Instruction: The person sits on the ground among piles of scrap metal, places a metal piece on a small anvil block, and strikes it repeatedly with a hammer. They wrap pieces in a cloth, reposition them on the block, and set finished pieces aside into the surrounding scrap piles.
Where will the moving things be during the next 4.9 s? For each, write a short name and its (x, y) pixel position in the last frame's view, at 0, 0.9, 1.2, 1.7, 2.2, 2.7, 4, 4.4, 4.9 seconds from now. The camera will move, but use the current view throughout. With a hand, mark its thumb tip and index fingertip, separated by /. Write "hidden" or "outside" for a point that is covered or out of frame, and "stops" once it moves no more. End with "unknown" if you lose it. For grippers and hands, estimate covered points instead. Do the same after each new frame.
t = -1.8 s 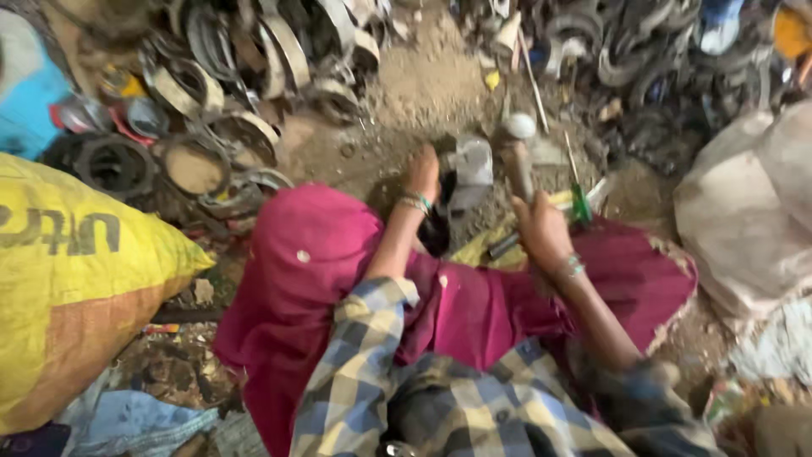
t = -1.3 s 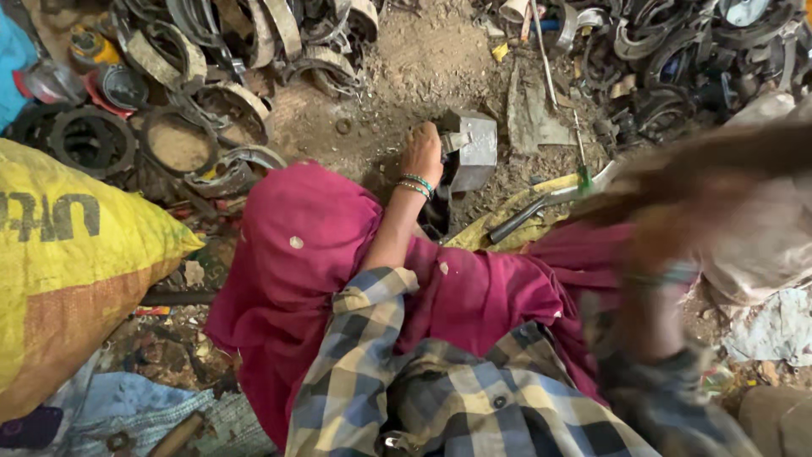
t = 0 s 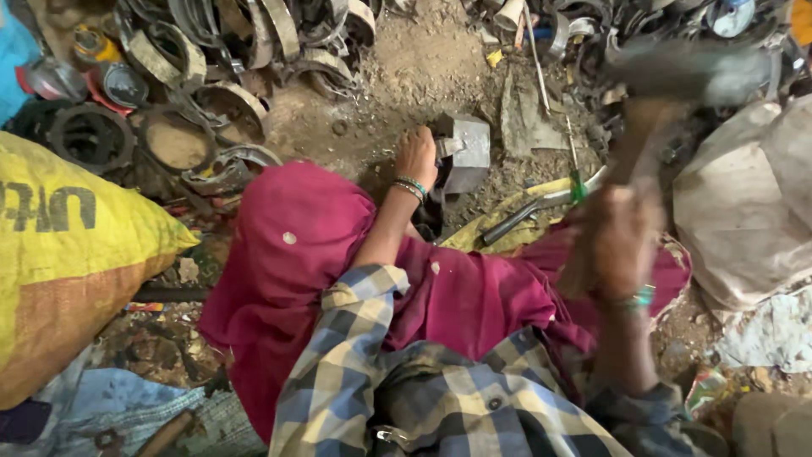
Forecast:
hammer with wooden handle: (644, 146) (723, 195) (494, 173) (719, 200) (564, 164) (508, 177) (519, 198) (622, 208) (555, 194)
dark grey rag: (430, 206) (426, 210) (426, 209) (425, 210) (423, 205) (421, 209) (442, 194) (447, 195) (438, 208)
curved metal brake shoe: (448, 147) (442, 154) (441, 149) (441, 152) (439, 150) (438, 153) (455, 162) (457, 166) (451, 173)
left hand: (427, 152)/(427, 133) (421, 160)/(423, 140) (424, 158)/(423, 136) (422, 162)/(421, 138) (426, 158)/(421, 132) (423, 164)/(420, 134) (449, 182)/(442, 151) (451, 186)/(442, 158) (445, 198)/(439, 164)
right hand: (617, 190)/(610, 189) (749, 215)/(699, 174) (496, 200)/(513, 203) (748, 231)/(713, 211) (564, 203)/(558, 212) (508, 206)/(520, 210) (508, 215)/(506, 214) (560, 241)/(557, 236) (542, 224)/(541, 220)

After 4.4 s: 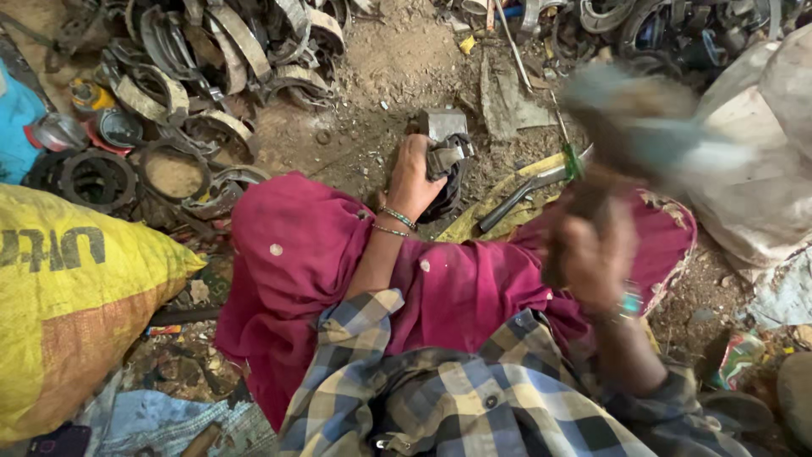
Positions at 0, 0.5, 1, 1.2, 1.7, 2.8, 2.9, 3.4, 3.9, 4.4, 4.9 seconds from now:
hammer with wooden handle: (609, 171) (545, 168) (510, 207) (510, 204) (512, 196) stops
dark grey rag: (445, 187) (441, 201) (448, 185) (455, 190) (454, 205) (450, 203) (449, 202) (444, 204) (442, 225) (449, 223) (449, 223)
curved metal brake shoe: (447, 156) (443, 163) (422, 163) (432, 178) (482, 186) hidden hidden hidden hidden hidden hidden
left hand: (444, 176)/(430, 150) (441, 190)/(430, 157) (427, 198)/(421, 145) (428, 209)/(432, 154) (419, 219)/(436, 174) (411, 199)/(408, 186) (433, 198)/(432, 172) (337, 115)/(316, 103) (394, 159)/(372, 146) (448, 191)/(424, 164) (480, 180)/(439, 162)
right hand: (552, 215)/(551, 211) (537, 201)/(537, 197) (508, 188)/(504, 203) (503, 190)/(524, 167) (503, 190)/(508, 183) (454, 223)/(462, 168) (435, 222)/(447, 165) (455, 213)/(455, 174) (446, 251)/(433, 215) (455, 163)/(476, 149) (454, 142)/(468, 137)

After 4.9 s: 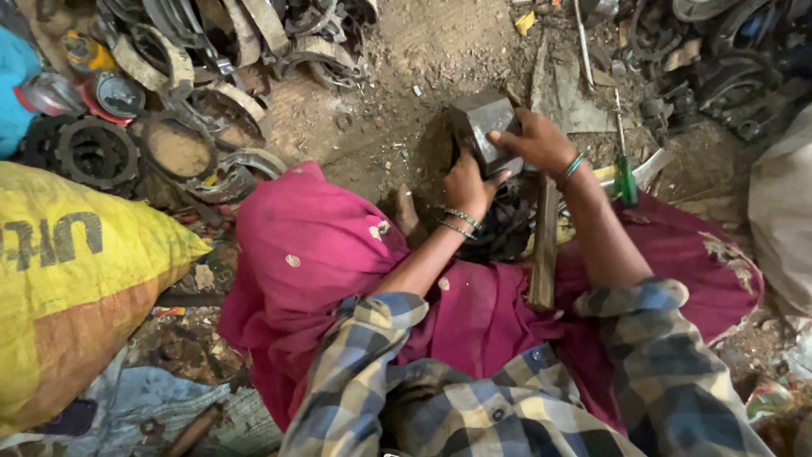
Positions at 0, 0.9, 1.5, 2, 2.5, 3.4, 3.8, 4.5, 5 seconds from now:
curved metal brake shoe with pale lining: (245, 32) (245, 32) (245, 32) (245, 32) (245, 32) (245, 32) (245, 32) (237, 8) (319, 60)
left hand: (513, 174)/(470, 149) (426, 170)/(424, 163) (420, 130)/(420, 106) (459, 184)/(458, 183) (462, 183)/(457, 177) (468, 175)/(469, 162) (363, 95)/(339, 73) (286, 4)/(239, 10) (355, 53)/(326, 46)
right hand: (491, 134)/(508, 127) (484, 241)/(469, 225) (475, 244)/(464, 227) (474, 240)/(462, 223) (474, 243)/(462, 226) (488, 228)/(478, 208) (487, 225)/(480, 205) stops

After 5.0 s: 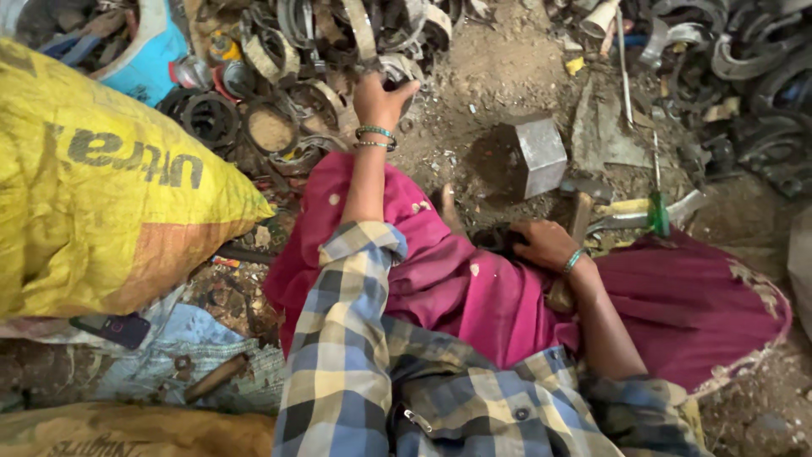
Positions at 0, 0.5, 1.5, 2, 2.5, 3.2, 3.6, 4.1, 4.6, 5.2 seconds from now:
dark grey rag: (499, 240) (503, 235) (556, 222) (516, 205) (542, 225) (585, 210) (549, 195) (523, 176) (492, 179) (497, 178)
curved metal brake shoe with pale lining: (395, 76) (465, 154) (507, 229) (485, 233) (549, 208) (619, 186) (561, 191) (519, 167) (496, 164) (502, 159)
left hand: (423, 78)/(400, 71) (467, 119)/(465, 122) (513, 205)/(522, 212) (498, 208)/(508, 205) (496, 187)/(494, 181) (523, 258)/(506, 245) (513, 197)/(518, 190) (523, 211)/(496, 163) (480, 183)/(469, 155) (488, 187)/(477, 151)
right hand: (515, 248)/(512, 229) (522, 232)/(516, 218) (579, 205)/(580, 199) (511, 245)/(526, 187) (534, 228)/(559, 197) (591, 206)/(610, 194) (542, 216)/(568, 189) (494, 256)/(507, 209) (489, 251)/(485, 219) (543, 226)/(561, 200)

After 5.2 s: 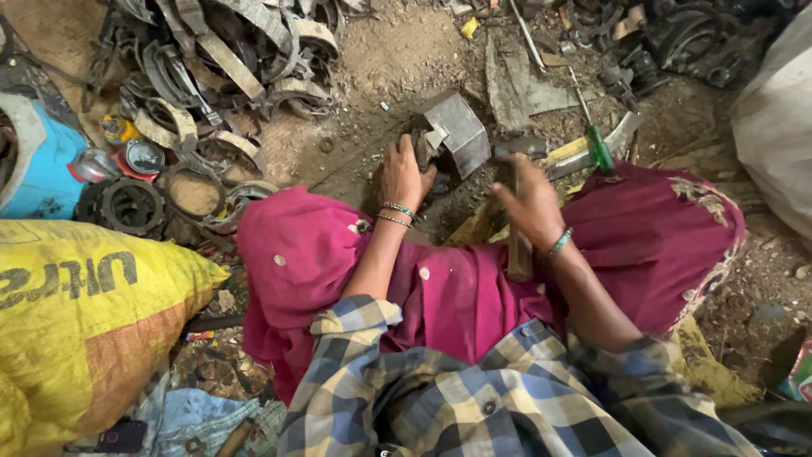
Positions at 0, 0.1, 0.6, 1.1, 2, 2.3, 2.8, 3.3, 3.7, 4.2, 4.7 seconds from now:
hammer with wooden handle: (520, 197) (518, 197) (518, 194) (456, 167) (725, 145) (459, 157) (686, 138) (728, 112) (490, 143) (759, 114) (716, 41)
dark grey rag: (429, 163) (430, 160) (434, 159) (436, 148) (448, 141) (442, 142) (450, 142) (448, 135) stops
curved metal brake shoe with pale lining: (434, 138) (435, 137) (439, 137) (449, 136) (459, 129) (461, 128) (466, 127) (464, 125) (461, 126) (464, 127) (456, 124)
left hand: (433, 168)/(409, 137) (432, 165)/(409, 138) (436, 165)/(411, 139) (445, 164)/(421, 145) (455, 155)/(432, 139) (450, 152)/(430, 130) (442, 145)/(435, 140) (443, 144)/(433, 135) (436, 136)/(434, 134) (436, 143)/(430, 138) (426, 134)/(425, 132)
right hand: (495, 191)/(503, 160) (512, 184)/(540, 150) (515, 178)/(513, 185) (493, 195)/(518, 163) (771, 101)/outside (494, 171)/(519, 149) (725, 99)/outside (735, 106)/(744, 109) (514, 159)/(537, 158) (800, 68)/outside (692, 113)/(668, 115)

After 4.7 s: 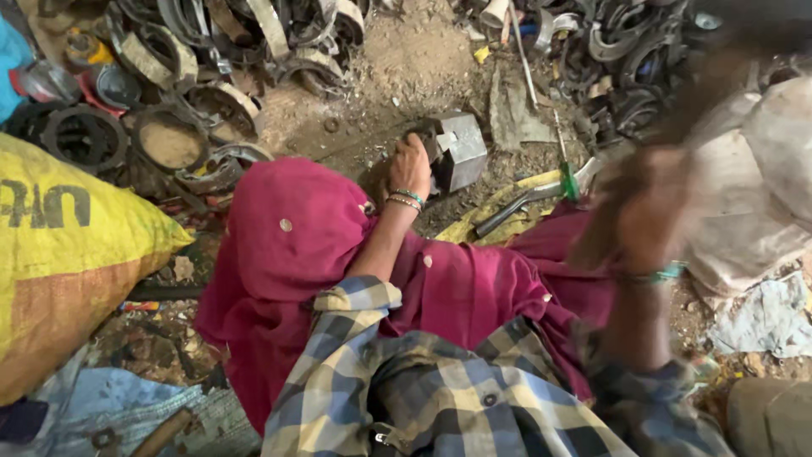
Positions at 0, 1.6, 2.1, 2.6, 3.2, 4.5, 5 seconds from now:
hammer with wooden handle: (685, 114) (515, 201) stops
dark grey rag: (430, 152) (424, 207) (406, 197) (441, 185) (437, 231) (438, 224) (438, 224)
curved metal brake shoe with pale lining: (444, 141) (454, 200) hidden hidden hidden hidden hidden
left hand: (414, 144)/(414, 141) (424, 221)/(424, 178) (408, 206)/(400, 175) (455, 199)/(449, 182) (251, 80)/(210, 75) (242, 83)/(239, 83) (278, 93)/(269, 83)
right hand: (647, 168)/(628, 167) (466, 204)/(473, 193) outside (438, 221)/(448, 168) (460, 247)/(439, 215) (446, 232)/(434, 200) (447, 234)/(436, 202)

